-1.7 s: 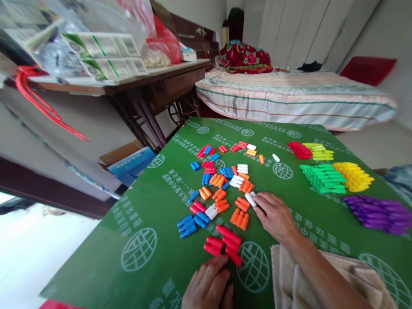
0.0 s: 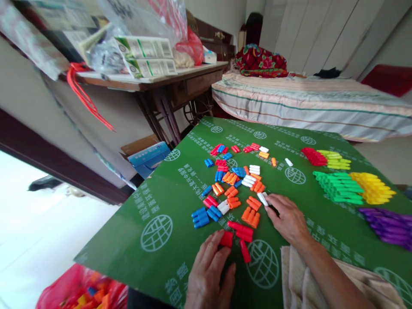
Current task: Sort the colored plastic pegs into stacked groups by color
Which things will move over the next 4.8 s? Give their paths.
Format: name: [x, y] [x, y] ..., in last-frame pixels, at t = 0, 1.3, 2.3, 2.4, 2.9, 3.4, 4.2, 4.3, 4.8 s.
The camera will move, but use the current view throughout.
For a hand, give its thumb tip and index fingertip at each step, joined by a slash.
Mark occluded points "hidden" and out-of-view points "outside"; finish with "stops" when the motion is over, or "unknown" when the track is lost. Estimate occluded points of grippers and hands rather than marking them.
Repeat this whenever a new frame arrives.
red peg block: [243, 232] [243, 232] [252, 229] [252, 232] [254, 244] [244, 228] [233, 225] [232, 224] [235, 213]
red double peg piece: [226, 239] hidden [235, 239] [235, 239] [238, 242] [218, 236] [218, 241] [218, 240] hidden
right hand: [268, 207]/[263, 199] [266, 209]/[257, 206] [257, 236]/[256, 236] [258, 239]/[256, 238] [261, 248]/[260, 251] [245, 235]/[247, 233] [231, 245]/[229, 233] [233, 241]/[228, 233] [236, 227]/[231, 223]

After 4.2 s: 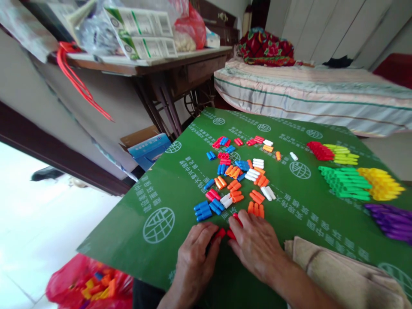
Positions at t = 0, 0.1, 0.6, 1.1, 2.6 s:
red peg block: [236, 218] [235, 217] [237, 207] [252, 208] [343, 211]
left hand: [219, 237]/[220, 231] [219, 237]/[221, 231] [237, 254]/[234, 235] [245, 241]/[249, 225] unknown
right hand: [233, 238]/[231, 226] [235, 234]/[230, 226] [239, 220]/[233, 216] [251, 209]/[248, 210] [355, 215]/[349, 209]

